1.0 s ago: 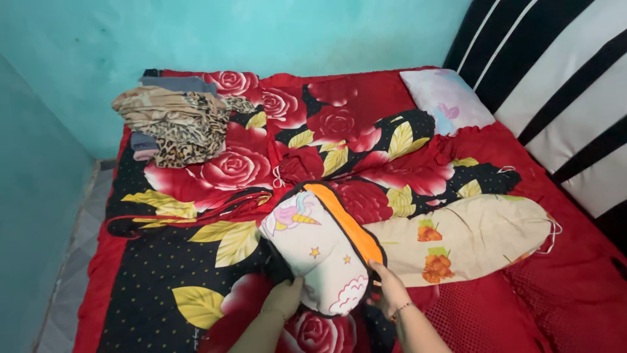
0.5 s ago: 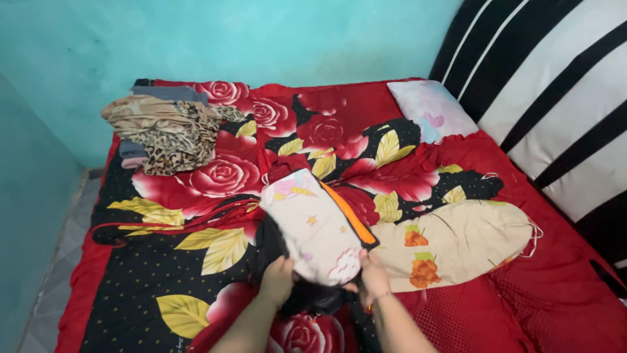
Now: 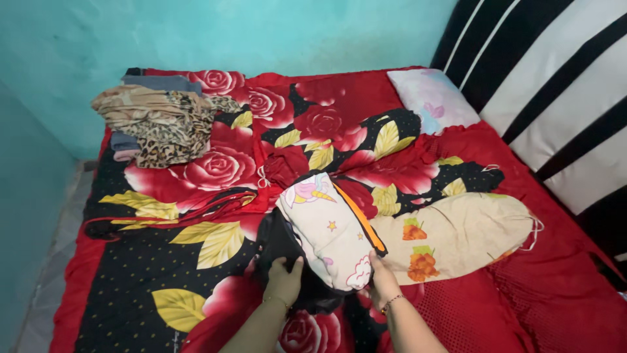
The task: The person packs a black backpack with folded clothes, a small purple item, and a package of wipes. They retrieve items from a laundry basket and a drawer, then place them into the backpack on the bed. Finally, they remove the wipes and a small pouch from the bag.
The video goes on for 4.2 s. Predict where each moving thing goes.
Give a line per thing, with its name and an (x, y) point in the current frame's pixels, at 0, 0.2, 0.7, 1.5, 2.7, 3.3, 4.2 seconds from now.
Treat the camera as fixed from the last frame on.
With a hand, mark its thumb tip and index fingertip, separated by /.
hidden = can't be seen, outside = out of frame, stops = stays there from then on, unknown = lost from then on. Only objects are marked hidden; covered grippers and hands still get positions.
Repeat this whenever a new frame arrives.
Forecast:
folded unicorn-print cloth: (325, 233) (320, 243) (316, 244) (322, 236) outside outside hidden
folded orange garment with black trim: (361, 218) (355, 225) (352, 275) (352, 275) (352, 275) hidden hidden
left hand: (303, 253)/(283, 253) (288, 259)/(269, 260) (291, 282)/(273, 276) (285, 284)/(303, 289) outside unknown
right hand: (373, 246)/(369, 252) (380, 257)/(390, 264) (326, 297)/(348, 259) (354, 211)/(348, 184) (320, 338)/(278, 341) outside unknown

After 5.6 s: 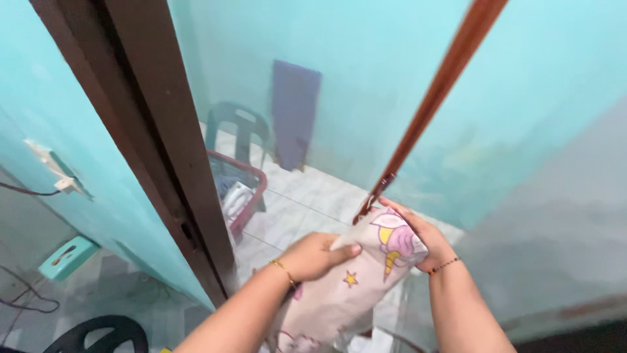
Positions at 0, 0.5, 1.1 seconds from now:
folded unicorn-print cloth: (348, 279) (370, 154) (264, 97)
mesh door curtain with red-brown trim: (392, 172) (371, 122) (113, 257)
left hand: (356, 250)/(356, 254) (343, 130)/(350, 139) (234, 98)/(238, 94)
right hand: (401, 208)/(385, 198) (420, 146)/(449, 124) (347, 105)/(330, 107)

